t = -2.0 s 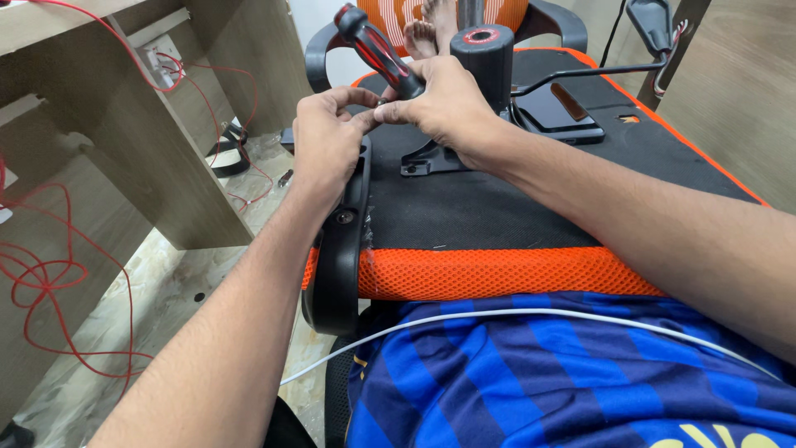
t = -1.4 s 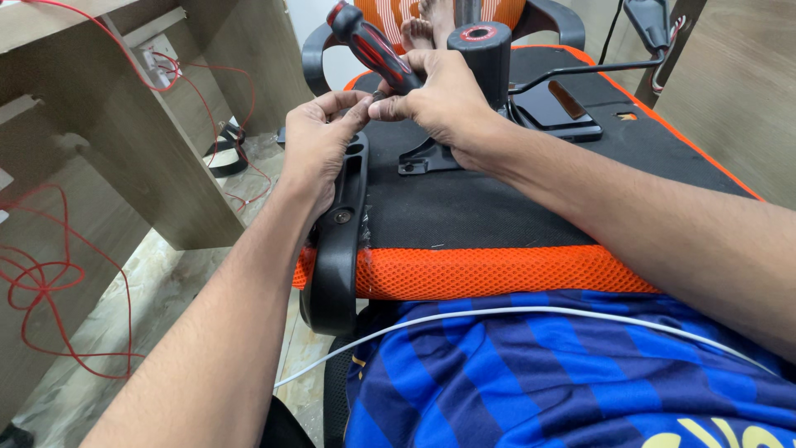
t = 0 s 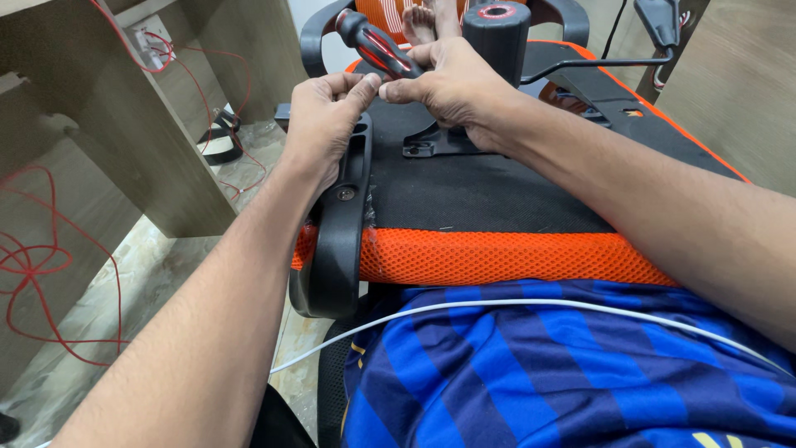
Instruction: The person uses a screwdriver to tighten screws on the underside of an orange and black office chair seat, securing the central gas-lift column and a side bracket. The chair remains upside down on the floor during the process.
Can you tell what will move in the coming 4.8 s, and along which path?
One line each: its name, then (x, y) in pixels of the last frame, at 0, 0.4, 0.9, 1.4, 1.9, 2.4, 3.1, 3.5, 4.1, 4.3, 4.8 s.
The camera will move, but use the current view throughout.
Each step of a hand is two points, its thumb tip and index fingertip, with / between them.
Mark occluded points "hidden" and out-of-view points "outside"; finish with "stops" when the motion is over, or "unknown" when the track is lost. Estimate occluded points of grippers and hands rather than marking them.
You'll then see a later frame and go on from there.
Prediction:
red and black screwdriver: (388, 56) (394, 53) (395, 49) (392, 54) (395, 47) (392, 50) (383, 61) (384, 41) (376, 66) stops
right hand: (385, 94)/(388, 77) (380, 93)/(381, 74) (385, 93)/(390, 78) (386, 94)/(390, 82) (387, 87)/(391, 75) (380, 87)/(376, 69) (381, 101)/(384, 93) (380, 83)/(379, 69) (372, 99)/(375, 85) (373, 99)/(376, 85) (377, 102)/(382, 83)

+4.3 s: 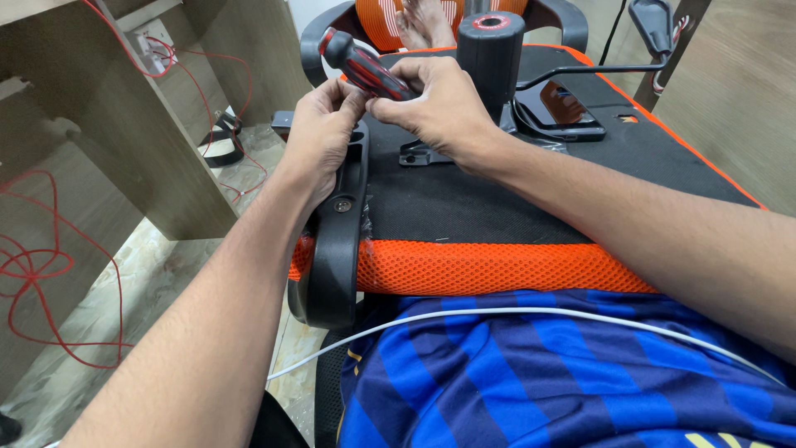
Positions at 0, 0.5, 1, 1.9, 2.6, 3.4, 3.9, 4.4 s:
red and black screwdriver: (377, 77) (376, 77) (382, 72) (388, 81) (384, 95) (410, 116) (407, 124) (400, 104)
dark metal screw: hidden hidden hidden hidden hidden (406, 173) (380, 176) (380, 176)
left hand: (370, 85)/(369, 100) (370, 81)/(384, 97) (364, 74)/(383, 101) (372, 81)/(377, 118) (376, 96)/(384, 117) (367, 126)/(381, 123) (376, 140)/(383, 95) (390, 152)/(352, 62)
right hand: (375, 108)/(377, 95) (378, 111)/(384, 92) (386, 106)/(380, 77) (388, 110)/(398, 92) (384, 120)/(392, 90) (422, 175)/(419, 169) (407, 161)/(433, 159) (395, 144)/(409, 144)

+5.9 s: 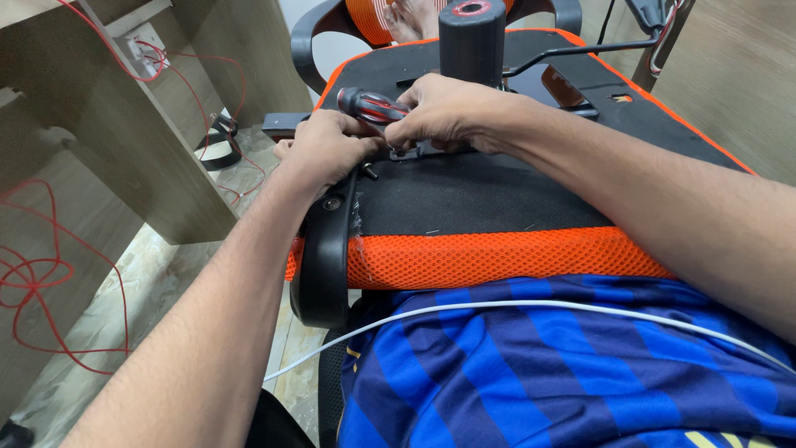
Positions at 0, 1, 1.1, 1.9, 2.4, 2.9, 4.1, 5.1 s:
left hand: (383, 147)/(374, 138) (384, 148)/(378, 144) (383, 150)/(380, 147) (379, 164)/(381, 151) (387, 169)/(382, 145) (391, 167)/(383, 139) (393, 163)/(381, 142) (389, 169)/(383, 145)
right hand: (396, 145)/(395, 142) (400, 154)/(406, 117) (392, 154)/(401, 110) (385, 150)/(415, 145) (383, 152)/(394, 146) (387, 143)/(397, 126) (387, 149)/(411, 133) (393, 156)/(397, 138)

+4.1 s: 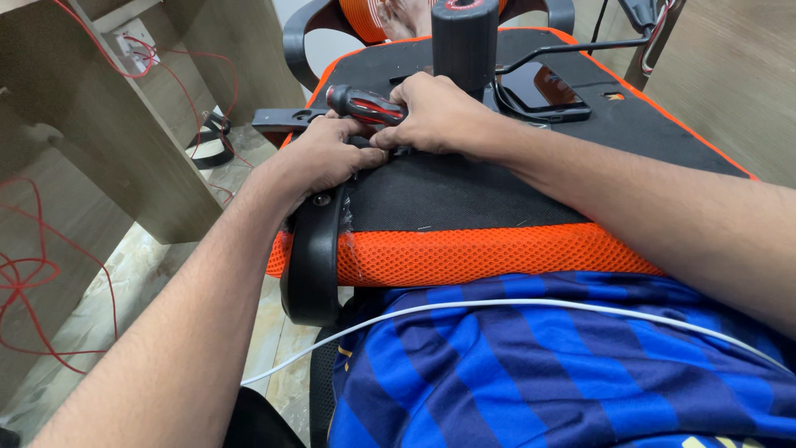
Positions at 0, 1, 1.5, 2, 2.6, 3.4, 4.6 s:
red and black screwdriver: (379, 109) (382, 114) (379, 115) (377, 113) (394, 44) (401, 39) (407, 17)
small metal washer: hidden hidden hidden hidden (385, 146) (390, 153) (399, 119)
left hand: (385, 161)/(374, 139) (382, 167)/(375, 142) (382, 166)/(373, 146) (382, 165)/(374, 151) (376, 147)/(374, 130) (381, 159)/(384, 136) (390, 128)/(392, 117)
right hand: (379, 147)/(404, 131) (385, 154)/(389, 135) (383, 156)/(400, 142) (375, 150)/(398, 135) (382, 2)/(375, 28) (396, 7)/(387, 13) (360, 29)/(364, 39)

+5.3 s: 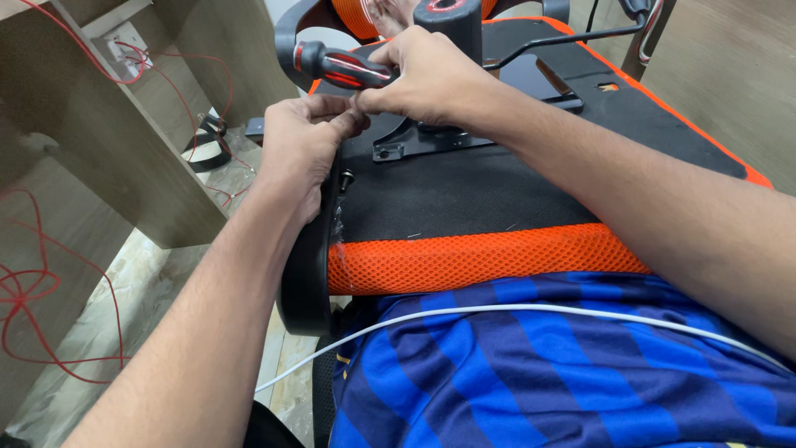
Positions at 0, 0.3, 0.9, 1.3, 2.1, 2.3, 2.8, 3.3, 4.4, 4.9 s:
red and black screwdriver: (361, 71) (365, 81) (371, 116) (369, 116) (366, 122) (367, 120) (371, 115) (373, 116) (369, 115) (357, 54)
left hand: (365, 116)/(366, 108) (350, 121)/(350, 98) (369, 163)/(365, 154) (344, 170)/(357, 149) (357, 168)/(362, 152) (362, 169)/(362, 153) (364, 168)/(361, 152) (369, 162)/(359, 148) (355, 167)/(357, 154) (352, 132)/(359, 111)
right hand: (368, 109)/(375, 92) (383, 111)/(383, 90) (396, 143)/(388, 104) (386, 147)/(381, 115) (368, 154)/(389, 138) (372, 157)/(379, 130) (370, 156)/(386, 120) (377, 149)/(393, 122) (379, 153)/(392, 130) (361, 89)/(366, 83)

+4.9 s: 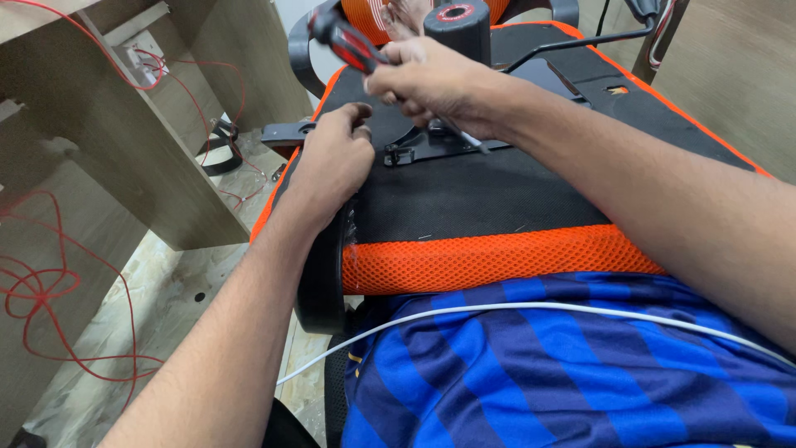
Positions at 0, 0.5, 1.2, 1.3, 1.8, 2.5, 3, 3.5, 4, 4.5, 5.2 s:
red and black screwdriver: (367, 57) outside outside outside (351, 5) (341, 10) (350, 10) (339, 11) (346, 12) (358, 11) (348, 13)
left hand: (362, 134)/(368, 113) (362, 143)/(384, 124) (354, 155)/(383, 126) (356, 155)/(384, 127) (387, 130)/(386, 126) (389, 127)/(387, 126) (392, 131)/(386, 135) (391, 133)/(384, 131) (390, 139)/(385, 135) (393, 143)/(388, 135) (391, 140)/(390, 131)
right hand: (370, 92)/(375, 85) (358, 7)/outside (359, 16)/outside (357, 22)/outside (353, 45)/(343, 21) (351, 56)/(353, 28) (349, 54)/(356, 30) (345, 51)/(348, 34) (348, 62)/(361, 41) (353, 55)/(371, 36) (361, 44)/(353, 26)

